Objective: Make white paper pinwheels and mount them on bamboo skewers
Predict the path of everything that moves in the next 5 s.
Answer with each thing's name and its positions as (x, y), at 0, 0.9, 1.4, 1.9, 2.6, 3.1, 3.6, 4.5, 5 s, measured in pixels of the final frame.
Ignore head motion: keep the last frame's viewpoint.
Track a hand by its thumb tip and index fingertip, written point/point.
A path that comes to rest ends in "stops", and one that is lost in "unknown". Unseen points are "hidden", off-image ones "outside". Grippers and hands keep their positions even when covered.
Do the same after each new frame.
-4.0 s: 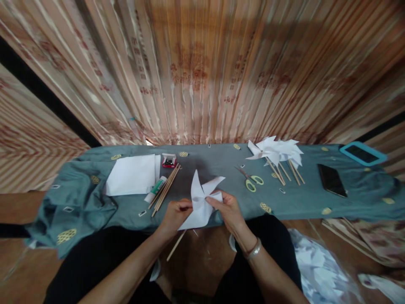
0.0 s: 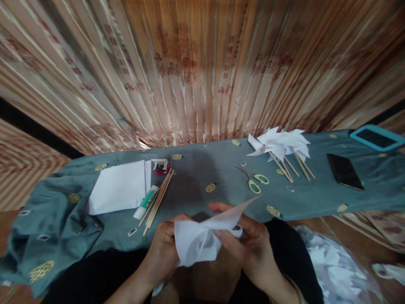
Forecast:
white paper pinwheel on a bamboo skewer: (204, 236) (193, 226) (190, 234) (190, 229) (191, 229) (193, 227) (193, 226) (193, 228) (192, 230)
left hand: (206, 236)/(202, 240) (193, 242)/(193, 241) (197, 252)/(196, 247) (195, 249)/(195, 243) (193, 254)/(199, 247) (200, 245)/(201, 242) stops
right hand: (215, 229)/(212, 224) (195, 228)/(201, 225) (189, 235)/(195, 231) (196, 227)/(198, 224) (196, 226)/(197, 221) (197, 226)/(196, 222) (196, 225)/(200, 225) (192, 230)/(198, 222) (191, 230)/(197, 221)

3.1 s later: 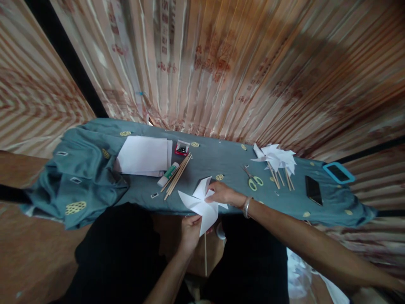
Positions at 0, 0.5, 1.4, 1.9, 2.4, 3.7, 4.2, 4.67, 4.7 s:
left hand: (211, 214)/(208, 214) (209, 214)/(207, 214) (209, 213)/(207, 214) (210, 213)/(208, 214) (209, 213)/(208, 218) (208, 227)/(212, 224) (208, 218)/(211, 221) (208, 219)/(207, 230) (208, 220)/(207, 231)

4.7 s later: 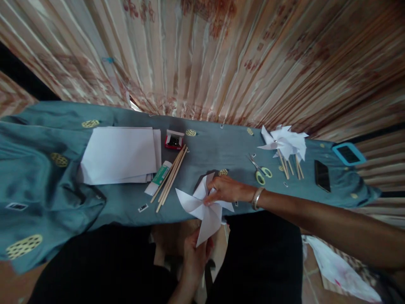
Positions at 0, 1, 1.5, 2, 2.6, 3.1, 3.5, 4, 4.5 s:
white paper pinwheel on a bamboo skewer: (204, 205) (203, 203) (206, 203) (212, 190) (224, 146) (226, 146) (220, 147) (231, 154) (232, 153)
left hand: (213, 231)/(211, 240) (210, 226)/(208, 239) (212, 231)/(215, 246) (220, 223)/(220, 234) (233, 180)/(222, 178) (228, 192)/(222, 182) (226, 192)/(222, 184) (232, 198)/(228, 194) (228, 195)/(226, 189)
right hand: (205, 204)/(212, 200) (203, 202)/(207, 199) (207, 204)/(212, 201) (242, 164)/(226, 172) (218, 206)/(213, 207) (217, 196)/(215, 201) (237, 186)/(231, 186) (273, 166)/(261, 156) (254, 181)/(241, 178)

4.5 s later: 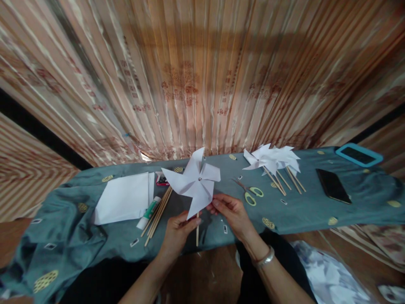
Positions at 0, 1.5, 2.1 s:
white paper pinwheel on a bamboo skewer: (198, 182) (202, 183) (207, 187)
left hand: (201, 220)/(202, 215) (204, 223)/(204, 217) (207, 227)/(208, 221)
right hand: (212, 201)/(209, 201) (232, 192)/(233, 185) (212, 205)/(213, 193)

